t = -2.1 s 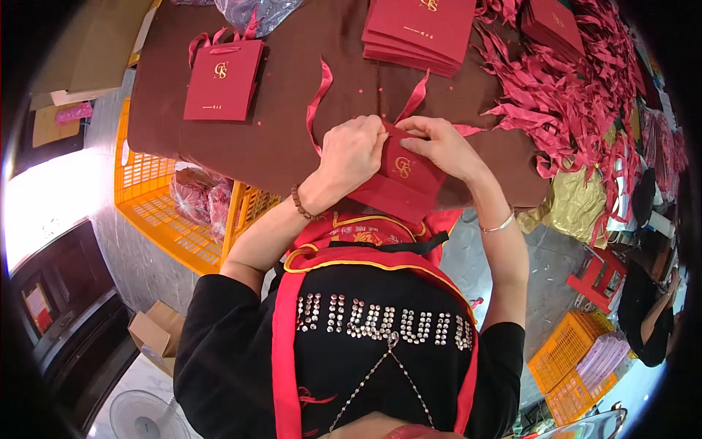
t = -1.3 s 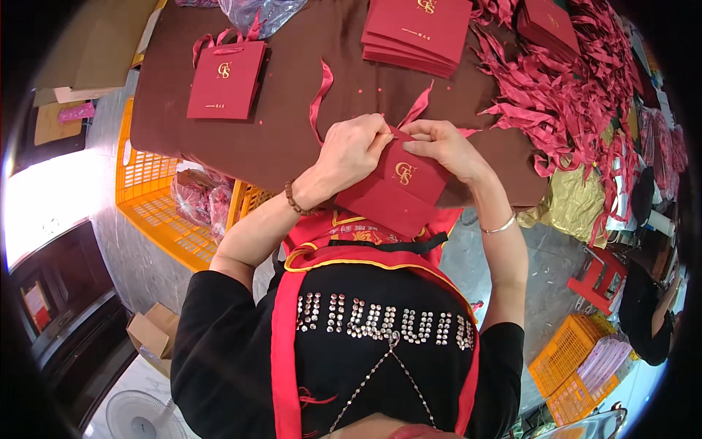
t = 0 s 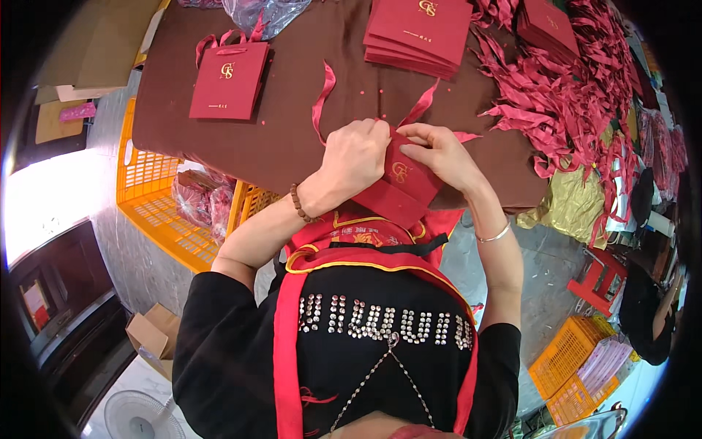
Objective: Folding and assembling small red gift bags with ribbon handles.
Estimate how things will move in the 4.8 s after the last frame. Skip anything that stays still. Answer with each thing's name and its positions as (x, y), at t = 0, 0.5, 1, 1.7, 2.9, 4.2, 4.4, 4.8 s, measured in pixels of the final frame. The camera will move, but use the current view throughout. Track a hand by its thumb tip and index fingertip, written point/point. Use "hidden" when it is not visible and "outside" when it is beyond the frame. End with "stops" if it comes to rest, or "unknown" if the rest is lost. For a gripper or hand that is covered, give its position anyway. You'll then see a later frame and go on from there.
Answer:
red paper gift bag: (396, 177) (399, 181) (407, 175) (404, 169) (407, 166) (403, 172) stops
red satin ribbon: (317, 114) (320, 115) (322, 114) (345, 164) (366, 146) (428, 136) (420, 143) (415, 125)
left hand: (385, 139)/(378, 139) (388, 140)/(382, 141) (401, 143)/(399, 140) (400, 135)/(397, 138) (370, 145)/(373, 103) (416, 135)/(421, 130) (411, 148)/(410, 142) (416, 135)/(413, 131)
right hand: (404, 148)/(396, 133) (408, 151)/(400, 137) (418, 145)/(411, 132) (412, 151)/(413, 141) (457, 134)/(459, 128) (425, 164)/(436, 144) (423, 166)/(434, 148) (435, 157)/(433, 151)

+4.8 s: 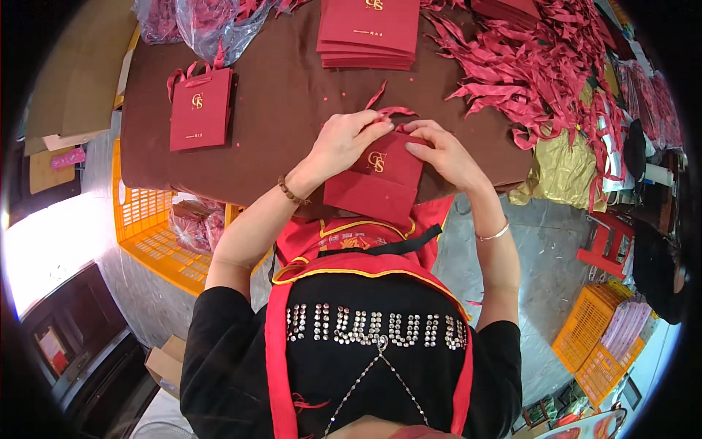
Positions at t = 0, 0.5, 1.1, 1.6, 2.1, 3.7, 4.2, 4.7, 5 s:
red paper gift bag: (375, 172) (375, 171) (380, 173) (382, 171) (385, 170) (365, 171) (377, 133) (148, 83) (191, 113)
red satin ribbon: (383, 121) (383, 137) (395, 143) (330, 148) (337, 149) (421, 116) hidden hidden hidden
left hand: (385, 130)/(382, 127) (380, 152)/(381, 135) (387, 146)/(382, 145) (389, 147)/(382, 150) (398, 157)/(394, 152) (432, 39)/(426, 43) (346, 123)/(351, 94) (160, 106)/(139, 92) (230, 107)/(218, 93)
right hand: (409, 148)/(407, 144) (409, 146)/(404, 142) (408, 149)/(404, 145) (407, 152)/(407, 144) (414, 154)/(413, 144) (412, 163)/(411, 153) (426, 134)/(426, 126) (428, 119)/(428, 111) (431, 126)/(431, 120)

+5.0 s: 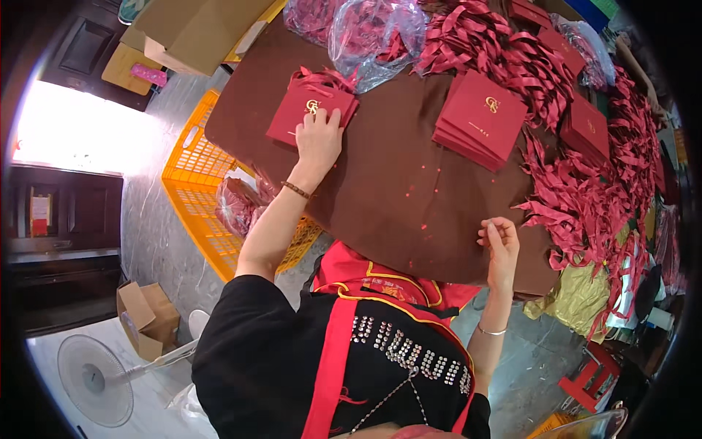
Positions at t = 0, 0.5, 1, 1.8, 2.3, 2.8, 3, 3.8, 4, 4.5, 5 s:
red paper gift bag: (485, 113) (485, 113) (483, 142) (471, 211) (471, 211) (466, 208) (464, 208) (465, 214) (465, 216) (461, 223) (458, 225)
red satin ribbon: hidden hidden hidden hidden (432, 179) (397, 181) (396, 182) (405, 183) (384, 178) (393, 181) (400, 180)
left hand: (340, 129)/(337, 111) (477, 170)/(487, 158) (460, 174)/(479, 150) (539, 210)/(539, 203) (411, 139)/(411, 139) (386, 139)/(385, 123) (388, 125)/(377, 114) (413, 144)/(420, 138) (442, 181)/(447, 177) (449, 193)/(453, 188) (459, 193)/(457, 189)
right hand: (492, 225)/(493, 220) (489, 225)/(488, 220) (496, 226)/(497, 219) (484, 244)/(488, 239) (509, 242)/(509, 238) (480, 188)/(489, 177) (467, 194)/(482, 178) (483, 195)/(484, 190) (484, 197)/(483, 191) (479, 200)/(476, 193) (477, 205)/(474, 195)

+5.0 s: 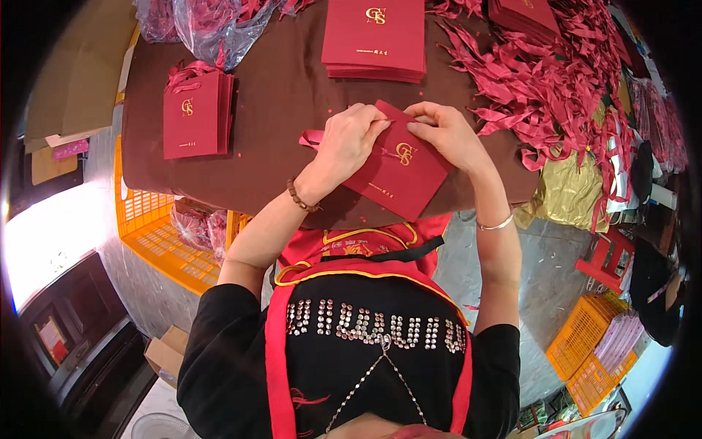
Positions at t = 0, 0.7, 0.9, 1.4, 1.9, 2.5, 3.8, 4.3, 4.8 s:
red paper gift bag: (396, 160) (398, 168) (400, 172) (394, 174) (384, 173) (388, 173) (398, 169) (398, 175) (390, 171)
red satin ribbon: (310, 138) (321, 132) (324, 132) (351, 178) (334, 165) (368, 164) (348, 123) (386, 175) (413, 153)
left hand: (384, 122)/(381, 118) (387, 130)/(383, 129) (381, 142)/(385, 134) (386, 138)/(381, 122) (376, 137)/(372, 134) (363, 75)/(357, 75) (316, 76)/(328, 62) (415, 139)/(412, 138) (413, 154)/(408, 152)
right hand: (412, 127)/(406, 116) (410, 137)/(404, 122) (410, 141)/(403, 127) (403, 144)/(396, 129) (392, 147)/(394, 138) (395, 146)/(394, 134) (434, 171)/(446, 136) (429, 167)/(437, 145) (432, 163)/(438, 155)

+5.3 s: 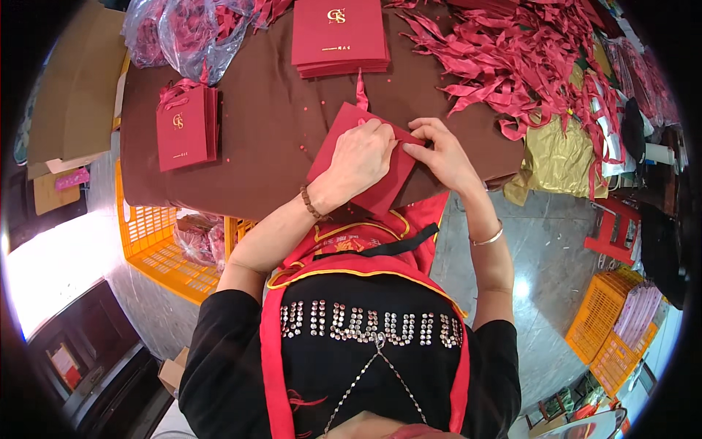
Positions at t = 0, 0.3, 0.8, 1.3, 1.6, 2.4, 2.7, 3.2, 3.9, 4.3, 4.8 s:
red paper gift bag: (366, 159) (365, 160) (366, 160) (367, 156) (375, 149) (357, 161) (356, 160) (355, 159) (354, 153) (357, 158) (368, 174)
red satin ribbon: (365, 123) (364, 123) (366, 123) (367, 119) (378, 115) (354, 124) (349, 123) (350, 124) (351, 118) (354, 125) (390, 139)
left hand: (392, 141)/(385, 141) (389, 142)/(381, 142) (392, 142)/(384, 143) (392, 143)/(386, 142) (400, 143)/(397, 140) (377, 145)/(377, 139) (380, 143)/(378, 140) (377, 149)/(376, 149) (381, 142)/(380, 139) (387, 148)/(388, 143) (386, 147)/(380, 137)
right hand: (408, 149)/(412, 142) (407, 150)/(409, 143) (410, 148)/(409, 146) (409, 153)/(412, 145) (419, 148)/(422, 139) (404, 150)/(400, 147) (398, 150)/(396, 145) (398, 151)/(398, 147) (400, 147)/(400, 145) (402, 152)/(402, 149) (403, 152)/(403, 143)

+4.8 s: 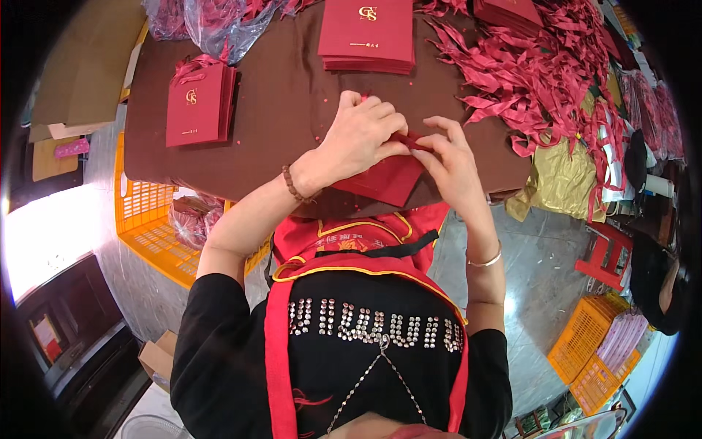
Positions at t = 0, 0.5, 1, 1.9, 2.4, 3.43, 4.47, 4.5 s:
red paper gift bag: (380, 172) (374, 176) (385, 179) (384, 176) (377, 161) (382, 160) (395, 154) (396, 153)
red satin ribbon: (406, 140) (366, 187) (375, 199) (370, 184) (363, 165) (367, 166) (400, 162) (401, 162)
left hand: (401, 147)/(396, 137) (392, 144)/(384, 150) (405, 143)/(400, 148) (393, 132)/(385, 139) (384, 111)/(380, 117) (391, 110)/(392, 115) (410, 53)/(413, 60) (405, 60)/(406, 66)
right hand: (417, 155)/(417, 146) (409, 156)/(409, 147) (415, 153)/(418, 145) (405, 148)/(409, 140) (399, 131)/(403, 118) (400, 130)/(401, 117) (427, 138)/(428, 129) (428, 137)/(428, 129)

